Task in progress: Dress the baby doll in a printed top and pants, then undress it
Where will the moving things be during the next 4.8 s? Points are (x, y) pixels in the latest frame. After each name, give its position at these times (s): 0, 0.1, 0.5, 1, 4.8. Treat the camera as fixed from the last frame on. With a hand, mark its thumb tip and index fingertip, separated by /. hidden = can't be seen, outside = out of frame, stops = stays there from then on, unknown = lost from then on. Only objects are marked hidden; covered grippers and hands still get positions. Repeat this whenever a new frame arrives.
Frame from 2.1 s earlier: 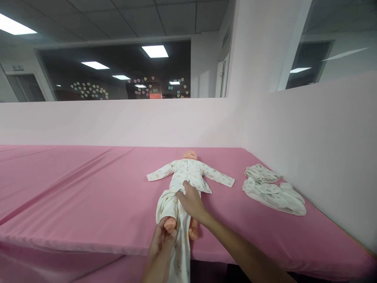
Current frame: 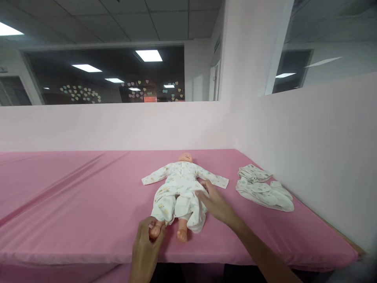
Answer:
baby doll in a printed top: (182, 178) (190, 182) stops
white printed baby pants: (180, 200) (180, 200) (186, 203) (189, 207) (205, 214)
left hand: (163, 225)/(157, 222) (164, 229)/(158, 224) (184, 186)/(182, 184) (184, 183)/(178, 182) unknown
right hand: (198, 190)/(198, 188) (199, 206)/(204, 189) (207, 212)/(211, 193) (216, 219)/(214, 204) (218, 232)/(214, 226)

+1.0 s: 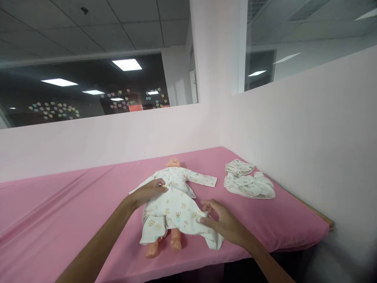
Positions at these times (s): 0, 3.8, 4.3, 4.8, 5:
white printed baby pants: (176, 212) (189, 217) (187, 219) (187, 216) (186, 223)
right hand: (202, 219)/(200, 205) (202, 232)/(199, 226) (194, 217)/(192, 211) (199, 199)/(194, 197) (186, 202)/(181, 205)

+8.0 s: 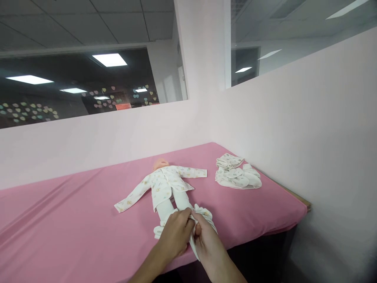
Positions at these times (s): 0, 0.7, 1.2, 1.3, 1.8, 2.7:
white printed baby pants: (194, 219) (192, 210) (191, 213) (191, 215) (186, 222) (178, 220)
left hand: (188, 218)/(191, 225) (181, 216)/(187, 210) (183, 223)/(189, 210) (185, 223)/(189, 209) (174, 225)/(177, 216) (165, 200)/(156, 213)

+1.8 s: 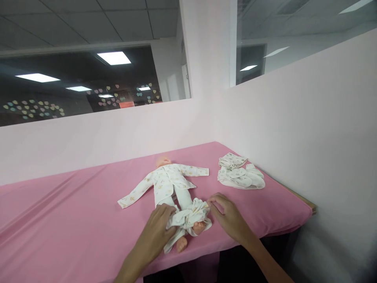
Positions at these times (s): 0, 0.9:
white printed baby pants: (188, 220) (180, 219)
left hand: (176, 223)/(179, 215) (167, 198)/(159, 211)
right hand: (209, 203)/(206, 207) (183, 197)/(184, 199)

